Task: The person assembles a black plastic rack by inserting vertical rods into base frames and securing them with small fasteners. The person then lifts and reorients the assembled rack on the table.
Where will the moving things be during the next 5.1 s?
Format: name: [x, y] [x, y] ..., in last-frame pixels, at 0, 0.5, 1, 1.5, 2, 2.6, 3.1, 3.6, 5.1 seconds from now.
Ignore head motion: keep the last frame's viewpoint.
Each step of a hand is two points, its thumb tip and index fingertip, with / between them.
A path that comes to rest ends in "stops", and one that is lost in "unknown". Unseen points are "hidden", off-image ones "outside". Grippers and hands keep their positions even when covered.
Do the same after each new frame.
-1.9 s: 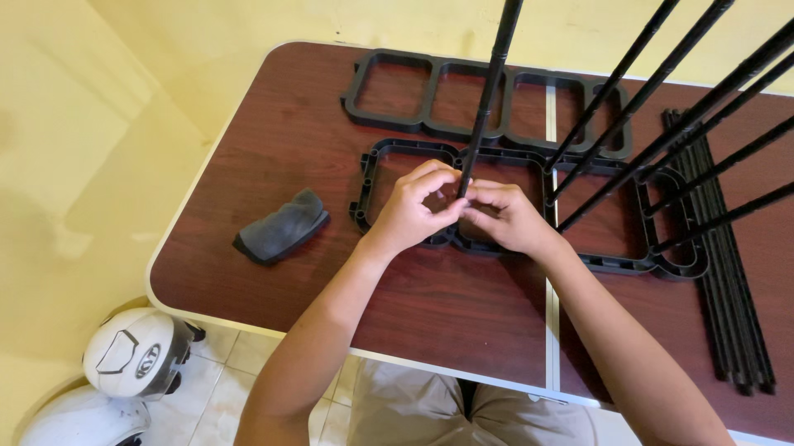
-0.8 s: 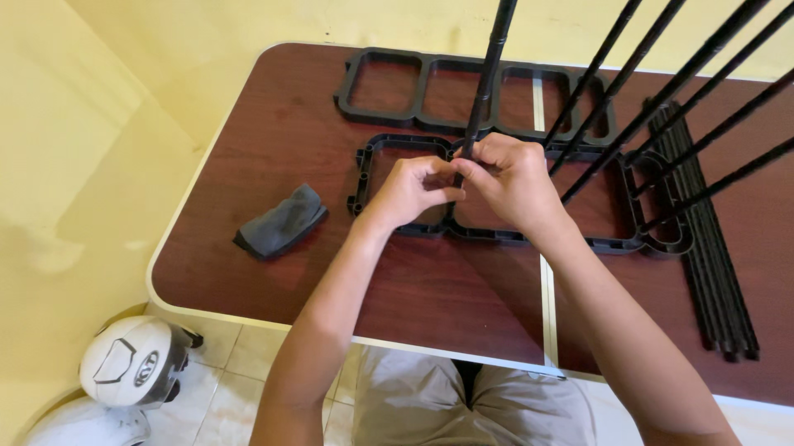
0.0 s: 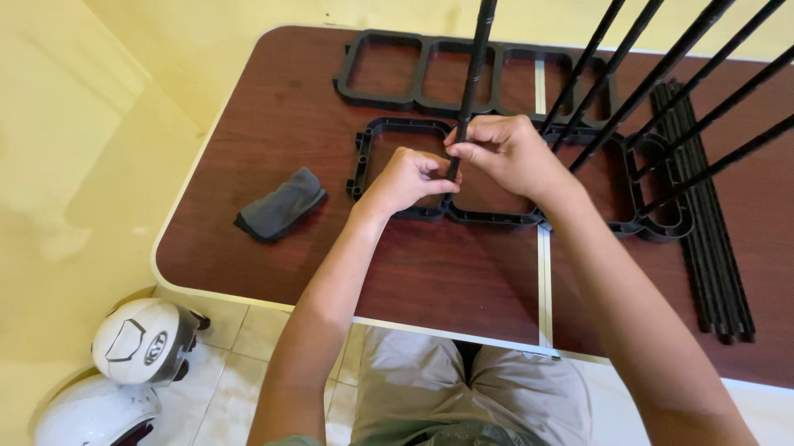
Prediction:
black plastic rod: [473, 81] [478, 70] [480, 78] [478, 82] [500, 70] [501, 70] [489, 80] [499, 74] [496, 14]
left hand: [456, 187]/[458, 178] [451, 196]/[457, 185] [456, 199]/[454, 185] [448, 203]/[444, 186] [462, 192]/[460, 179] [464, 195]/[456, 181] [464, 190]/[460, 173] [466, 191]/[461, 179] [564, 233]/[561, 229]
right hand: [453, 151]/[451, 142] [454, 150]/[460, 139] [457, 155]/[465, 152] [452, 175]/[454, 157] [466, 165]/[477, 163] [468, 169]/[465, 158] [468, 167]/[463, 156] [463, 181]/[469, 170] [647, 241]/[649, 229]

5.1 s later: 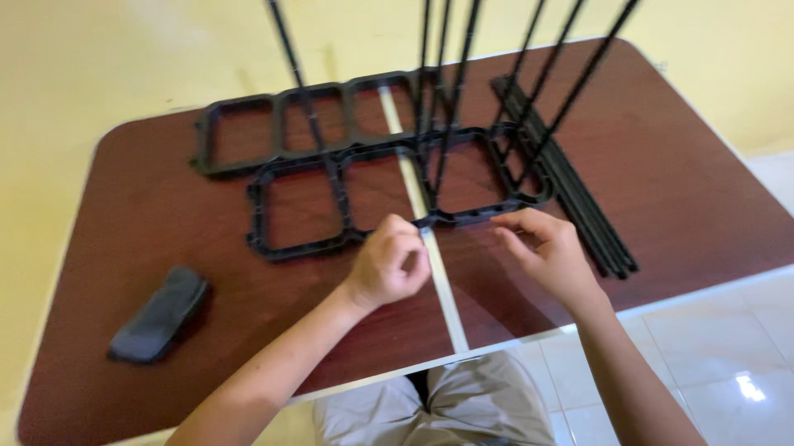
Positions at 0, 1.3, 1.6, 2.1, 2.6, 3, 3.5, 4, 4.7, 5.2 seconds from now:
black plastic rod: hidden hidden [582, 146] [665, 102] [599, 76] [459, 83] [373, 67] [352, 73] [323, 100] [325, 96]
left hand: [431, 247]/[421, 246] [617, 226]/[622, 208] [619, 227]/[621, 208] [649, 222]/[643, 168] [551, 249]/[556, 221] [433, 238]/[426, 195] [269, 184]/[268, 186] [319, 182]/[317, 168] [321, 188]/[313, 160] [333, 192]/[319, 177]
right hand: [499, 232]/[498, 221] [624, 228]/[626, 212] [631, 228]/[635, 214] [637, 240]/[647, 226] [539, 261]/[551, 244] [432, 241]/[436, 215] [361, 161]/[355, 143] [339, 156]/[332, 124] [324, 164]/[310, 145] [323, 168]/[314, 157]

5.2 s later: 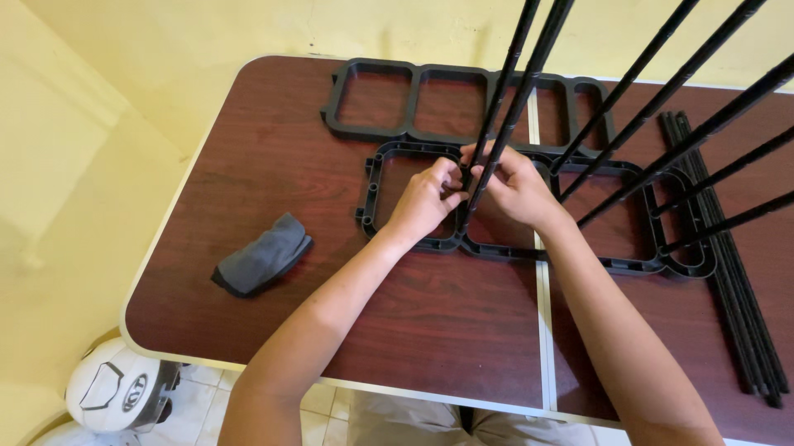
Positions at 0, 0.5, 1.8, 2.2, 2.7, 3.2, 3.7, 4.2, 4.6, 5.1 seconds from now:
black plastic rod: [500, 93] [502, 89] [501, 88] [501, 90] [498, 94] [494, 99] [498, 102] [485, 105] [482, 112] [490, 111]

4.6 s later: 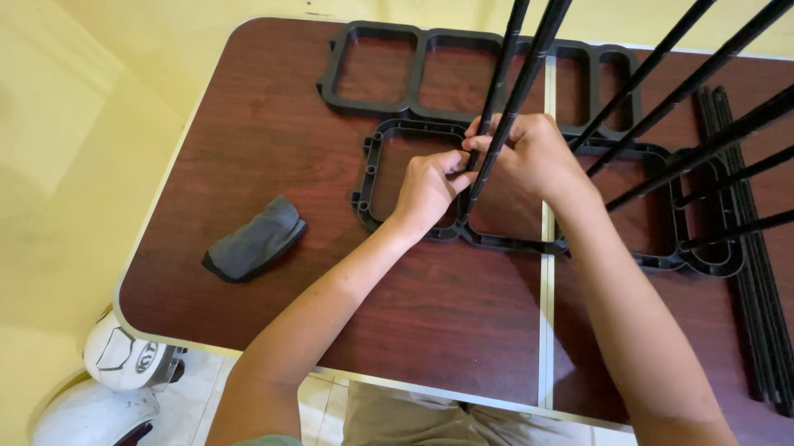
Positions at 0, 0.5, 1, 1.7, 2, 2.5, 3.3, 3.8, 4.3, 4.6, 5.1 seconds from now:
black plastic rod: [495, 87] [505, 85] [503, 90] [516, 83] [519, 75] [523, 25] stops
left hand: [479, 177]/[467, 167] [478, 179]/[474, 169] [475, 179]/[476, 168] [477, 179]/[478, 167] [473, 182]/[476, 170] [454, 156]/[461, 152] outside outside outside outside [554, 245]/[575, 229]
right hand: [474, 140]/[472, 139] [475, 142]/[476, 142] [476, 141]/[480, 140] [478, 158]/[480, 149] [478, 159]/[482, 147] [526, 199]/[527, 187] outside outside outside outside [748, 322]/[771, 313]

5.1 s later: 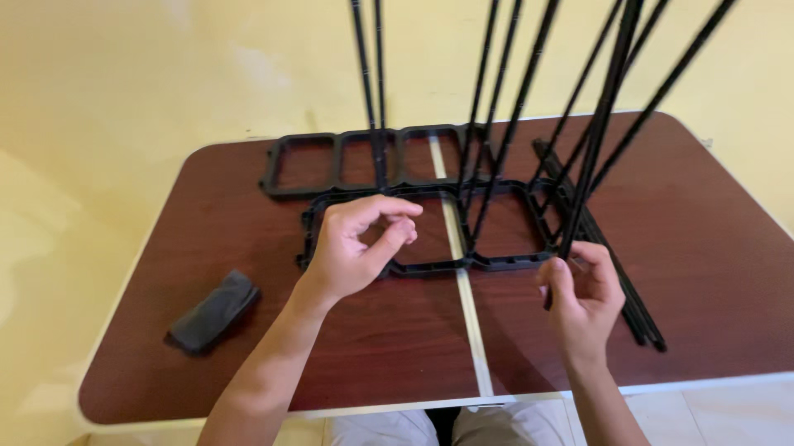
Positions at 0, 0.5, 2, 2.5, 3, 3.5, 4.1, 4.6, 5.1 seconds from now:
black plastic rod: [595, 142] [440, 127] [380, 115] [383, 121] [377, 119] [380, 116] [374, 124] [366, 117] [367, 131]
left hand: [408, 223]/[417, 211] [375, 175]/[365, 140] [375, 192]/[379, 181] [378, 193]/[378, 181] [382, 190]/[373, 178] [383, 191]/[377, 182] [382, 200]/[375, 194] stops
right hand: [556, 260]/[563, 250] [432, 204]/[440, 192] [380, 157]/[372, 151] [376, 165]/[375, 152] [375, 168]/[368, 155] [377, 165]/[370, 156] [375, 174]/[370, 157] [370, 161]/[363, 156] [366, 162]/[364, 159]

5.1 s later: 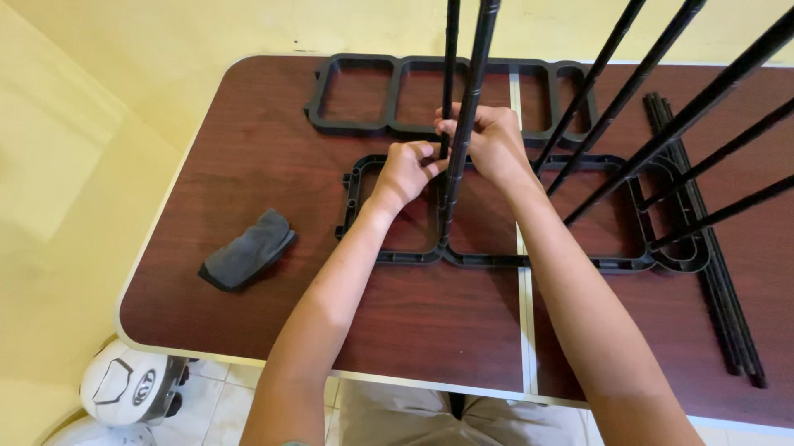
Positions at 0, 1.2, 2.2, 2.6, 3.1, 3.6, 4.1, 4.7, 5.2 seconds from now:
black plastic rod: [449, 77] [457, 62] [456, 75] [456, 79] [456, 84] [458, 71] [466, 62] [457, 63] [456, 63]
right hand: [444, 123]/[441, 117] [447, 136]/[440, 134] [442, 133]/[444, 130] [446, 140]/[445, 136] [444, 143]/[446, 137] [446, 143]/[446, 140] [445, 143]/[449, 137] [435, 142]/[436, 140] [440, 142]/[440, 140]

